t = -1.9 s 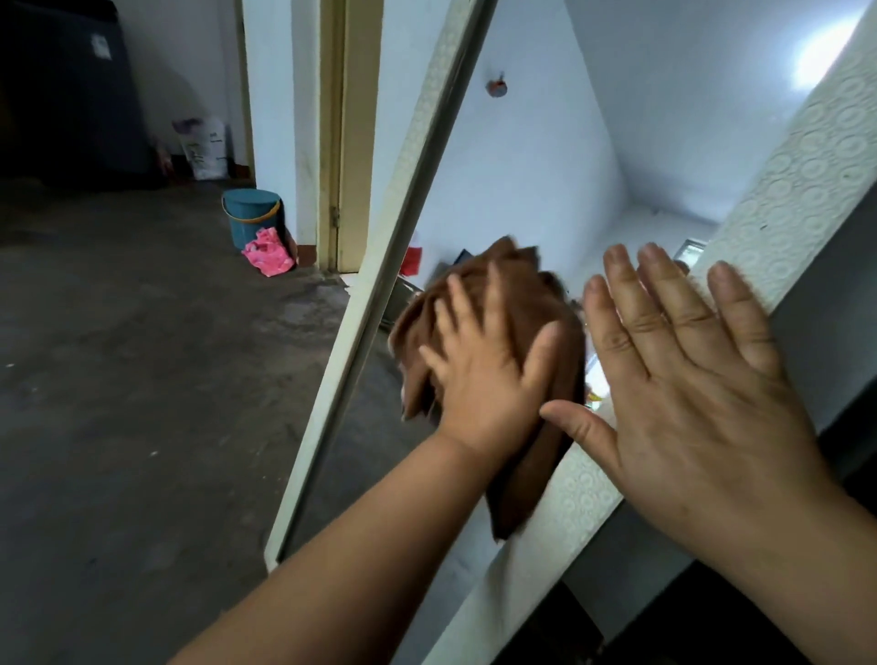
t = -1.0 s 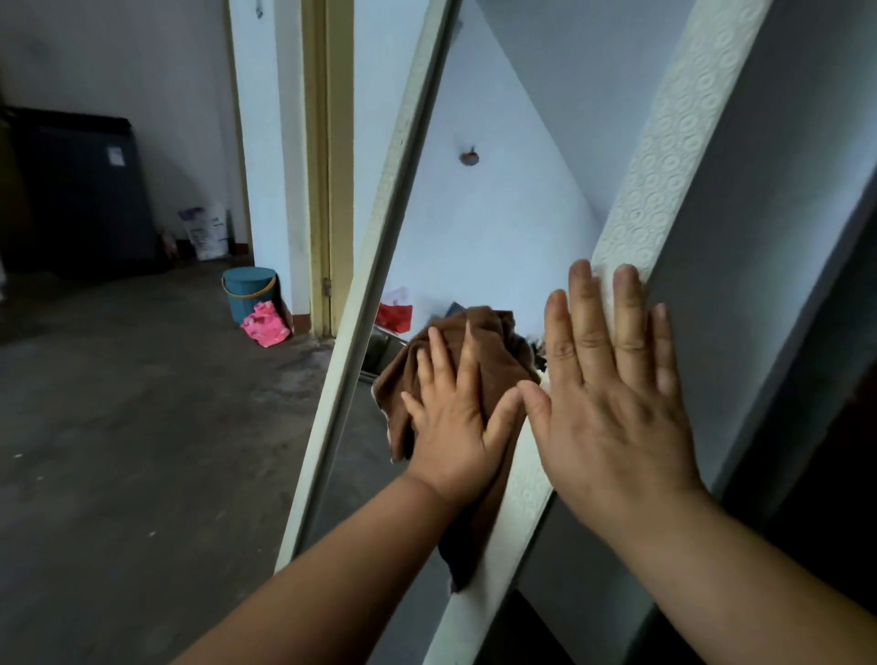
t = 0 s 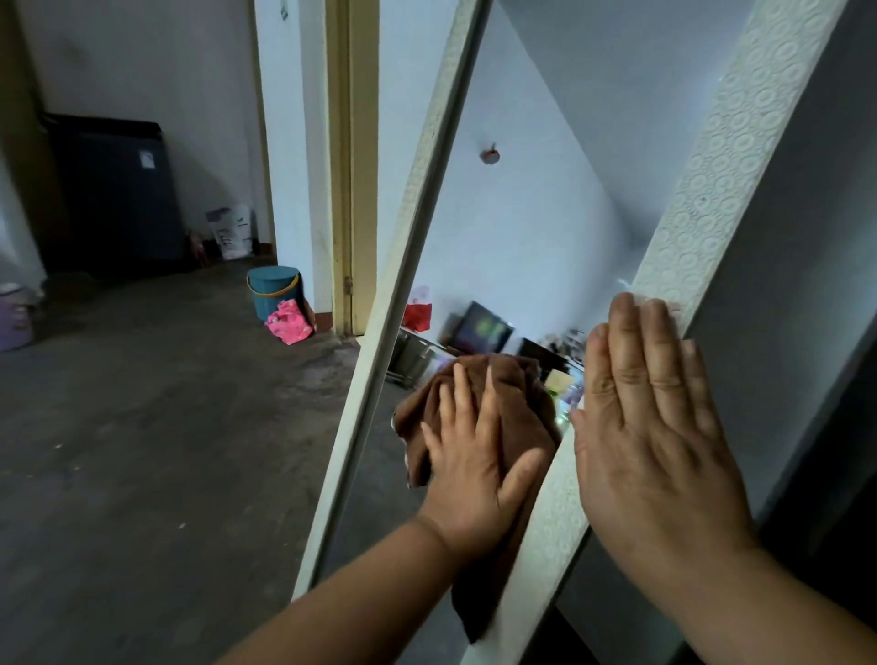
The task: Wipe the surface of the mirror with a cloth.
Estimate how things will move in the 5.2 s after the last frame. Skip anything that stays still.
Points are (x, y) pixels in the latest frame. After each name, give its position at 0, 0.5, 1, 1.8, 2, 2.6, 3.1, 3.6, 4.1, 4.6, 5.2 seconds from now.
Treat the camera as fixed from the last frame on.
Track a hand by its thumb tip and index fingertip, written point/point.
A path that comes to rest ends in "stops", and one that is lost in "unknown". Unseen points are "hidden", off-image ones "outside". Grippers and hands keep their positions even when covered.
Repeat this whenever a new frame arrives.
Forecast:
brown cloth: (482, 452) (414, 468) (478, 428) (477, 446) (431, 554) (404, 578) (400, 527) (423, 496) (449, 497) (458, 472) (451, 505)
left hand: (538, 446)/(492, 370) (422, 412)/(387, 381) (529, 412)/(473, 351) (531, 439)/(481, 368) (468, 520)/(416, 463) (409, 505)/(374, 493) (411, 467)/(374, 438) (453, 460)/(416, 414) (497, 489)/(463, 420) (506, 463)/(464, 396) (495, 487)/(449, 424)
right hand: (590, 393)/(624, 311) (541, 405)/(601, 322) (548, 414)/(585, 343) (573, 441)/(572, 364) (520, 476)/(534, 398) (511, 500)/(519, 430) (481, 538)/(494, 465) (476, 556)/(491, 484) (510, 544)/(501, 469) (524, 501)/(531, 430) (523, 535)/(527, 463)

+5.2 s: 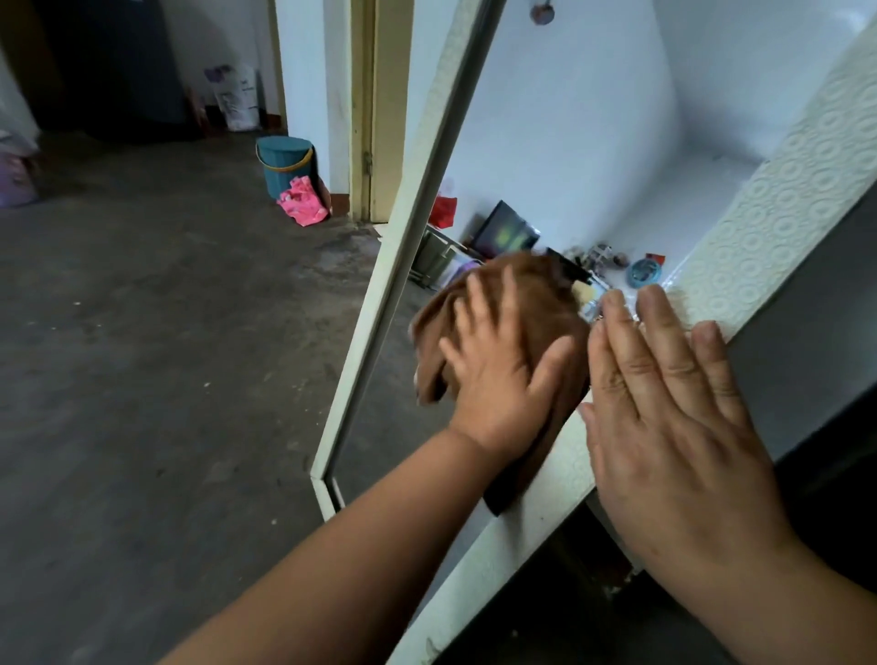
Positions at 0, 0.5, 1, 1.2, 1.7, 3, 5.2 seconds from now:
brown cloth: (504, 357) (433, 465) (404, 432) (418, 448) (413, 403) (392, 527) hidden
left hand: (563, 337)/(507, 271) (440, 402)/(403, 395) (414, 366)/(382, 356) (426, 382)/(392, 376) (427, 352)/(394, 322) (376, 466)/(357, 481) unknown
right hand: (602, 382)/(622, 299) (582, 365)/(580, 289) (534, 385)/(552, 308) (530, 401)/(556, 304) (530, 395)/(567, 298) (520, 462)/(548, 469) (549, 476)/(537, 396)

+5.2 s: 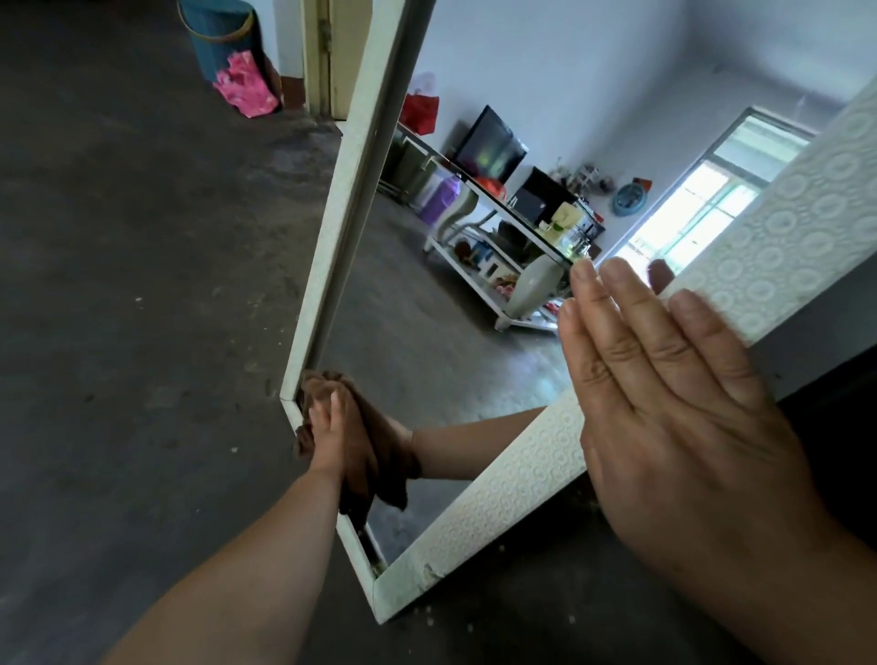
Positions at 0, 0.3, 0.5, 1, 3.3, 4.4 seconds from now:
brown cloth: hidden (365, 490) (381, 515) (434, 426) (378, 488) (591, 174)
right hand: (609, 381)/(599, 270) (613, 382)/(602, 268) (614, 381)/(611, 260) (582, 378)/(595, 249) (610, 325)/(657, 181) (818, 288)/(830, 92)

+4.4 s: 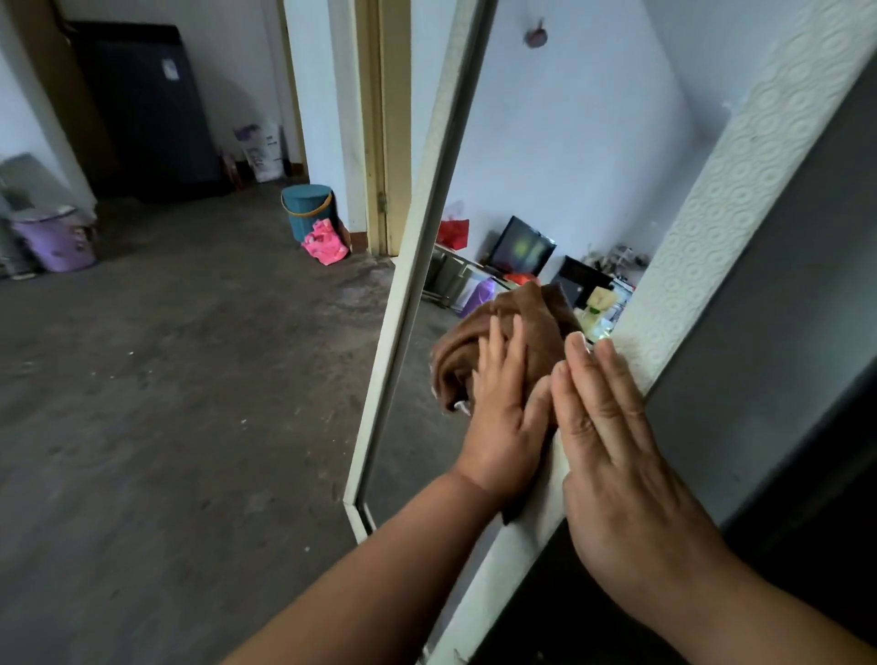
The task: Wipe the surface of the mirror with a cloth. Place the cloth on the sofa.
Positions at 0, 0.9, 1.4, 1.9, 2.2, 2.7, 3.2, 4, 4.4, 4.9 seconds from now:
brown cloth: (507, 367) (505, 309) (430, 367) (520, 270) (573, 275) (415, 130) outside hidden hidden hidden
left hand: (550, 369)/(515, 310) (547, 304)/(510, 253) (414, 333)/(410, 323) (520, 271)/(512, 229) (589, 283)/(594, 275) (422, 161)/(408, 151) outside unknown
right hand: (587, 447)/(571, 358) (569, 413)/(549, 336) (530, 397)/(514, 340) (543, 386)/(509, 341) (595, 385)/(563, 351) (531, 120)/(518, 146) outside unknown

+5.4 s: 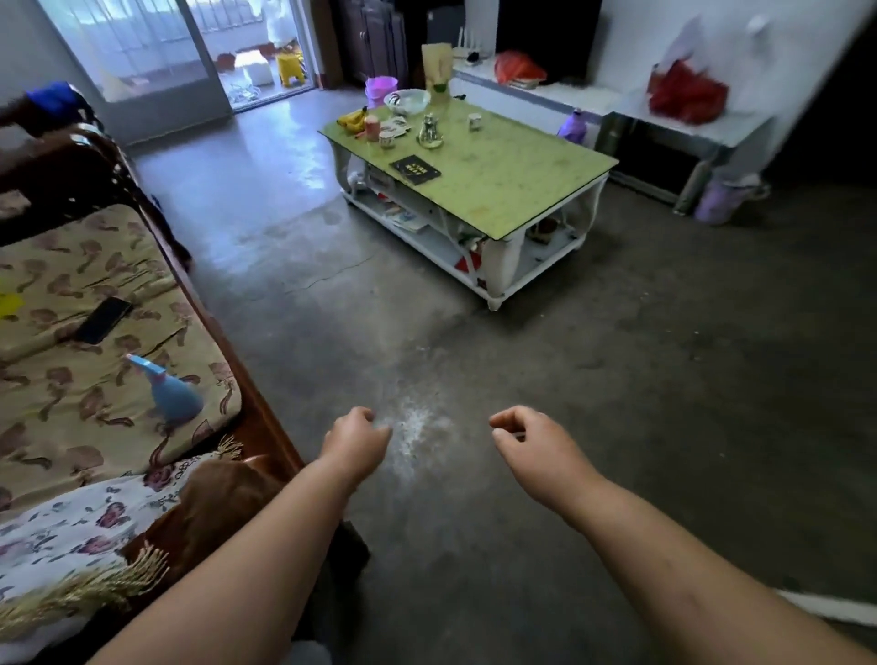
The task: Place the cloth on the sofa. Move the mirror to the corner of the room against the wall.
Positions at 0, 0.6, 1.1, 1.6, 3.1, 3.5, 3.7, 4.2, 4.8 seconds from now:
left hand: (388, 423)/(371, 415) outside unknown
right hand: (497, 428)/(488, 421) outside unknown

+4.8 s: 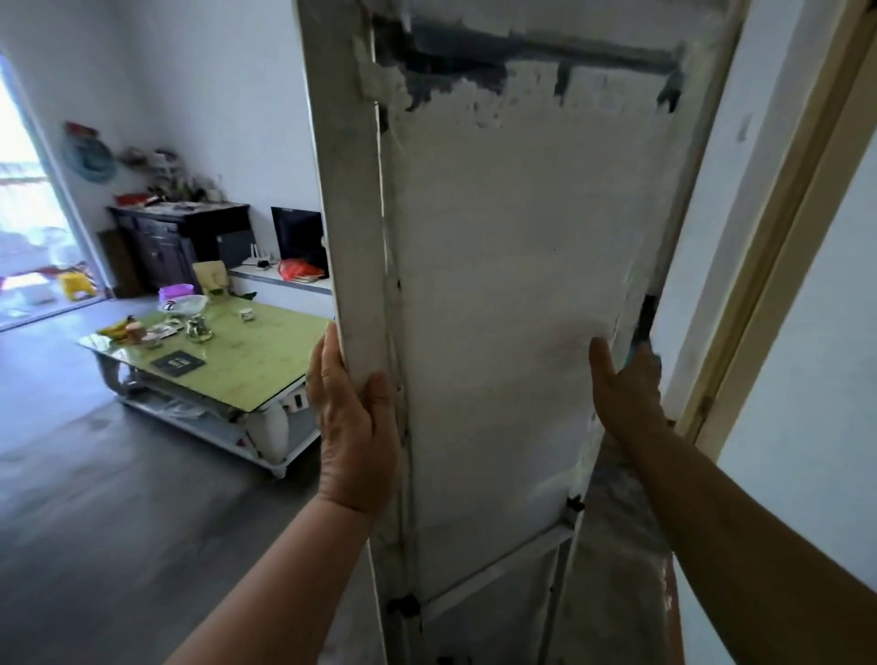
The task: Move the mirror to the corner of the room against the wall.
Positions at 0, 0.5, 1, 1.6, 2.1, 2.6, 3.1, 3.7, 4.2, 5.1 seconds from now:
white-framed full-length mirror: (486, 418) (485, 408) (462, 386) (451, 371) (433, 369) (341, 350) (219, 321) (51, 295) outside outside
left hand: (376, 367)/(334, 330) (378, 374)/(311, 363) (360, 359)/(310, 363) (329, 368)/(323, 392) (311, 371)/(304, 388) (191, 354)/(190, 377) (15, 316)/(20, 339) outside outside outside
right hand: (596, 337)/(643, 340) (573, 327)/(579, 342) (543, 320)/(548, 338) (526, 328)/(534, 335) (507, 321)/(513, 330) (422, 298)/(425, 308) (300, 265)/(308, 277) (145, 248)/(161, 257) (57, 237)/(71, 247) outside

